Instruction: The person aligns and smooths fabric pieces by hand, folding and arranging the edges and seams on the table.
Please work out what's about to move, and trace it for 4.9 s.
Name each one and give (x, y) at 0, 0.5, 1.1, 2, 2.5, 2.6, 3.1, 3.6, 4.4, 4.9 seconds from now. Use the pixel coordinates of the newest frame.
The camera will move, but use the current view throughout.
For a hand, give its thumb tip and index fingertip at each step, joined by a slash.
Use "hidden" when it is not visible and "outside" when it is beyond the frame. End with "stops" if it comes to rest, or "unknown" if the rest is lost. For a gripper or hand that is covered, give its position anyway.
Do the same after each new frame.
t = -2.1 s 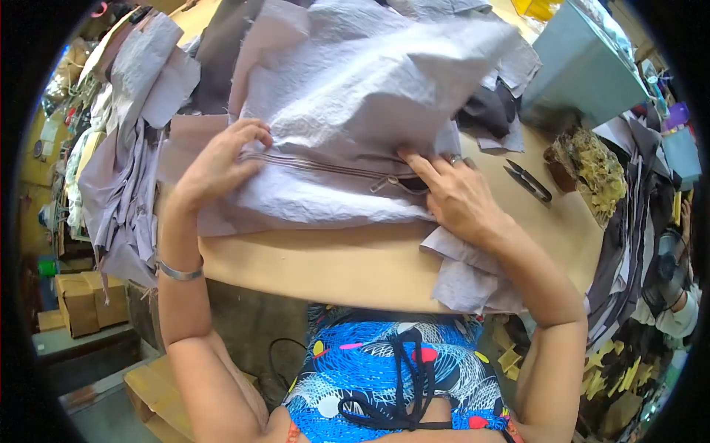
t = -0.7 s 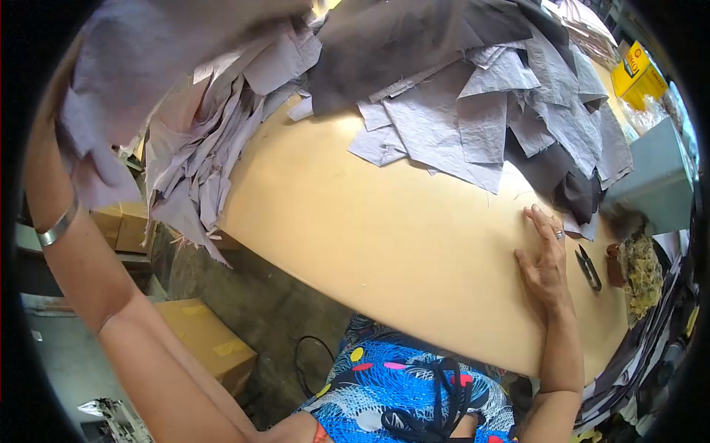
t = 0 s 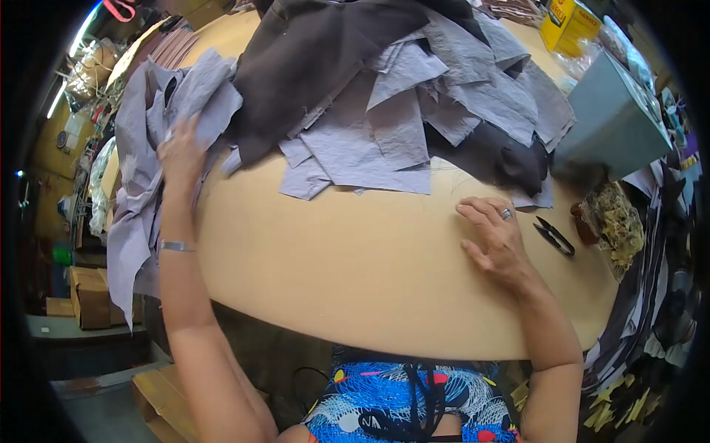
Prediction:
lavender fabric piece with zipper: (158, 127) (158, 153) stops
dark gray and lavender sewn fabric piece: (305, 72) (326, 28) (394, 118) (340, 217) (341, 218) (344, 216) (345, 210) (340, 205) (342, 210) (327, 215)
left hand: (208, 139)/(195, 111) (238, 21)/(255, 8) (311, 122)/(334, 96) (314, 310)/(329, 298) (276, 275)/(283, 262) (278, 266)/(285, 252) (286, 280)/(310, 253) (340, 261)/(351, 245) (338, 256)/(332, 257) (366, 311)/(412, 297)
right hand: (466, 246)/(461, 209) (466, 245)/(465, 215) (462, 215)/(480, 128) (533, 194)/(556, 129) (508, 241)/(503, 185) (476, 233)/(493, 180) (426, 287)/(394, 240) (456, 236)/(455, 197) (431, 274)/(416, 258) (398, 309)/(379, 299)

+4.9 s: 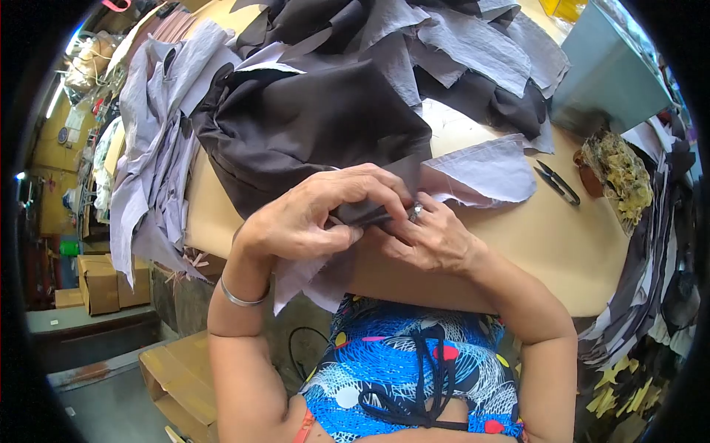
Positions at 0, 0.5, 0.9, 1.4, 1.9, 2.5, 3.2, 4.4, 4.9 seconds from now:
dark gray and lavender sewn fabric piece: (316, 150) (326, 134) (343, 111) (346, 136) (341, 145) (369, 141) (400, 146) (403, 155) (401, 154)
left hand: (347, 231)/(396, 214) (333, 162)/(358, 142) (342, 140)/(379, 116) (374, 221)/(384, 201) (395, 235)/(406, 221) (413, 229)/(424, 207) (453, 272)/(471, 252) (482, 261)/(487, 253) (488, 257)/(489, 252)
right hand: (390, 244)/(368, 231) (384, 248)/(363, 223) (345, 246)/(312, 223) (406, 127)/(400, 93) (433, 208)/(419, 147) (446, 161)/(425, 117) (501, 179)/(491, 148) (508, 250)/(510, 202) (505, 249)/(507, 206)

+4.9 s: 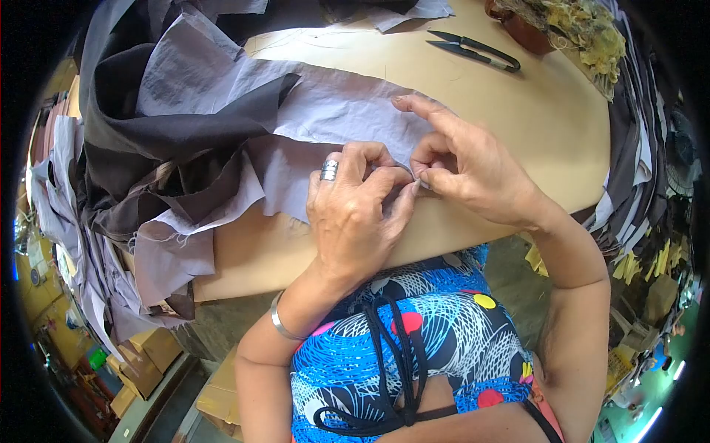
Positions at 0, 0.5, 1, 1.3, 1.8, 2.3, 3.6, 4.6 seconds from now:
left hand: (405, 189)/(403, 182) (401, 189)/(401, 181) (400, 179)/(398, 170) (409, 177)/(406, 172) (404, 181)/(406, 175) (404, 181)/(408, 175) (386, 201)/(420, 168) (344, 176)/(334, 165)
right hand: (422, 171)/(401, 110) (430, 166)/(405, 107) (429, 152)/(404, 99) (425, 158)/(402, 100) (432, 157)/(409, 100) (436, 158)/(416, 115) (433, 165)/(405, 101) (430, 167)/(399, 110)

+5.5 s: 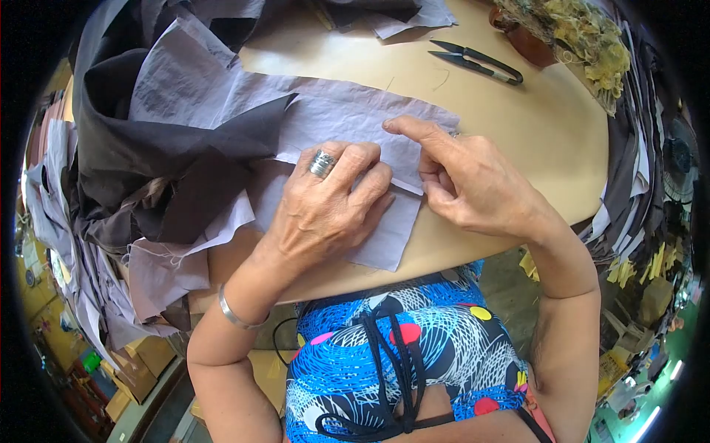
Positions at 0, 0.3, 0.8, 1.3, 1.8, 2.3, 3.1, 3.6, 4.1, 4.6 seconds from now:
left hand: (379, 193)/(383, 177) (385, 193)/(388, 181) (375, 205)/(356, 187) (383, 217)/(400, 193) (394, 232)/(411, 195) (395, 229)/(415, 199) (397, 235)/(411, 193) (386, 235)/(402, 199) (397, 236)/(403, 194) (386, 229)/(391, 191)
right hand: (431, 181)/(396, 127) (432, 183)/(394, 128) (431, 185)/(392, 121) (430, 185)/(392, 123) (440, 149)/(424, 77) (438, 151)/(428, 82) (440, 151)/(419, 89) (406, 149)/(361, 91) (410, 141)/(375, 93) (413, 143)/(378, 97)

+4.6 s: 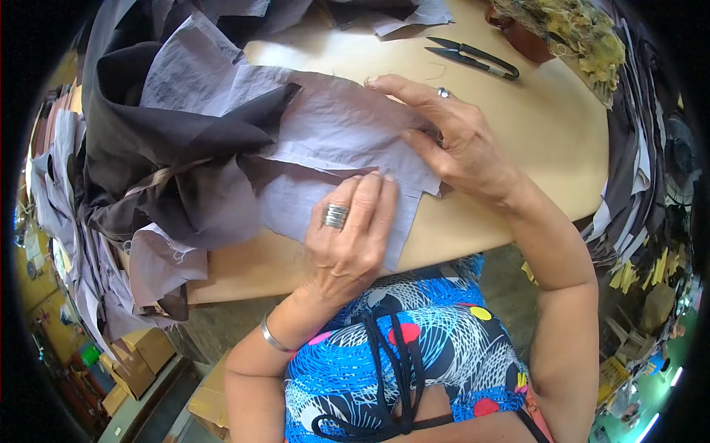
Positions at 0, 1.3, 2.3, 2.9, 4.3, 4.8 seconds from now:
dark gray and lavender sewn fabric piece: (216, 137) (198, 145) (197, 137) (197, 138) (199, 159) (197, 160)
black thread snips: (474, 58) (474, 58) (474, 58) (474, 58) (387, 160) (339, 157)
left hand: (382, 219)/(387, 181) (378, 230)/(391, 185) (358, 220)/(364, 181) (365, 220)/(372, 187) (371, 231)/(384, 197) (373, 241)/(388, 205)
right hand: (409, 134)/(373, 88) (391, 113)/(339, 68) (358, 109)/(298, 62) (363, 106)/(308, 66) (411, 172)/(395, 157) (360, 173)/(346, 158)

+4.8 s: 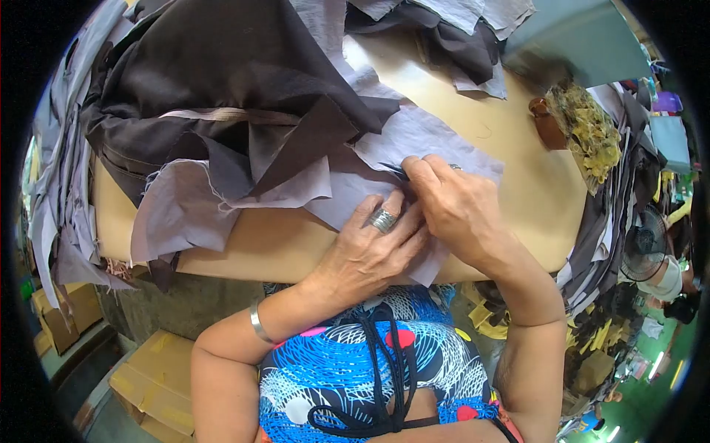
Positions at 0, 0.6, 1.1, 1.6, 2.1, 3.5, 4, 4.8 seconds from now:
dark gray and lavender sewn fabric piece: (253, 116) (240, 118) (271, 114) (275, 111) (265, 119) (261, 116) (264, 119) (269, 120)
black thread snips: (397, 172) (317, 108) (465, 90) (500, 128) stops
left hand: (401, 252)/(425, 225) (402, 258)/(426, 225) (386, 237)/(402, 206) (392, 238)/(403, 211) (393, 241)/(410, 214) (395, 234)/(410, 212) (393, 233)/(408, 209) (396, 227)/(411, 208)
right hand: (420, 191)/(416, 176) (350, 120)/(344, 112) (464, 121)/(467, 77) (432, 146)/(413, 88) (430, 149)/(418, 88) (433, 149)/(420, 87) (440, 141)/(424, 85) (436, 139)/(423, 85)

